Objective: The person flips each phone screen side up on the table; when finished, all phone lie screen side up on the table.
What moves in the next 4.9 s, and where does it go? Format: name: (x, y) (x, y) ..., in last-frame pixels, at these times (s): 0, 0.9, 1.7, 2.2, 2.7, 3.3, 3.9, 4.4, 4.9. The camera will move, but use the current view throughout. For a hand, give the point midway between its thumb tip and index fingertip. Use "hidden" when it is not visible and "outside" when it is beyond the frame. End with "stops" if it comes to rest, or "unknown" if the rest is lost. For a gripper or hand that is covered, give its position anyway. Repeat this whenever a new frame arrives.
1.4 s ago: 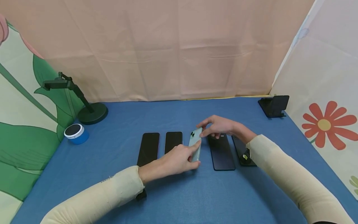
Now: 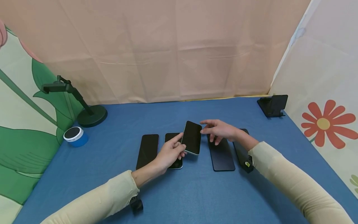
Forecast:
light teal phone: (191, 138) (195, 138) (195, 146) (196, 147) stops
left hand: (182, 138) (186, 140) (188, 148) (188, 149) (188, 151) (187, 149) (189, 155) stops
right hand: (198, 126) (196, 128) (195, 135) stops

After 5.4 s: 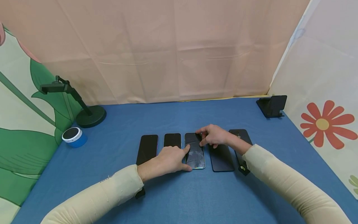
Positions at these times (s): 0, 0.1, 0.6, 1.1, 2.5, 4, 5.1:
left hand: (189, 158) (189, 158) (190, 157) (209, 153) (213, 159) (213, 159) (226, 153)
right hand: (195, 139) (195, 139) (196, 136) (209, 131) (215, 132) stops

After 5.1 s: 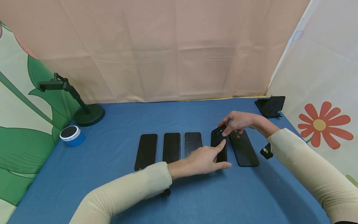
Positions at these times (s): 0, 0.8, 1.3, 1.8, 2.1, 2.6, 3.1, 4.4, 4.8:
dark navy phone: (219, 147) (217, 146) (215, 145) (213, 141) (213, 138) (214, 137) (217, 138) (217, 148) (217, 150)
left hand: (226, 152) (222, 149) (211, 144) (204, 140) (203, 139) (205, 137) (208, 141) (208, 150) (209, 151)
right hand: (218, 131) (217, 127) (218, 122) (220, 126) (219, 127) (218, 125) (218, 125) (215, 135) (215, 135)

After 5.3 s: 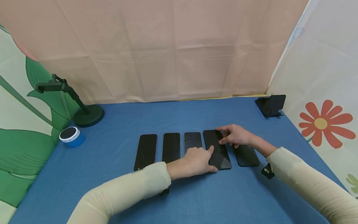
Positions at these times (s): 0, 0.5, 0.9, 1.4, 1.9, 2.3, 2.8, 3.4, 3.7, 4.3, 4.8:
left hand: (214, 158) (213, 158) (212, 158) (212, 158) (212, 158) (212, 158) (212, 158) (227, 151) (238, 154) stops
right hand: (215, 135) (215, 135) (216, 135) (216, 136) (216, 135) (216, 136) (216, 136) (230, 126) (236, 127) stops

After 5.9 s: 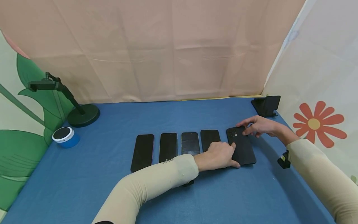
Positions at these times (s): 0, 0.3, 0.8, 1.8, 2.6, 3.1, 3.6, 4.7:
black phone with round camera: (241, 146) (241, 145) (241, 144) (239, 142) (236, 140) (236, 136) (240, 138) (237, 146)
left hand: (235, 155) (235, 155) (244, 153) (248, 149) (230, 139) (228, 136) (231, 139) (230, 148)
right hand: (237, 129) (237, 130) (236, 129) (234, 126) (239, 121) (238, 125) (238, 126) (234, 134)

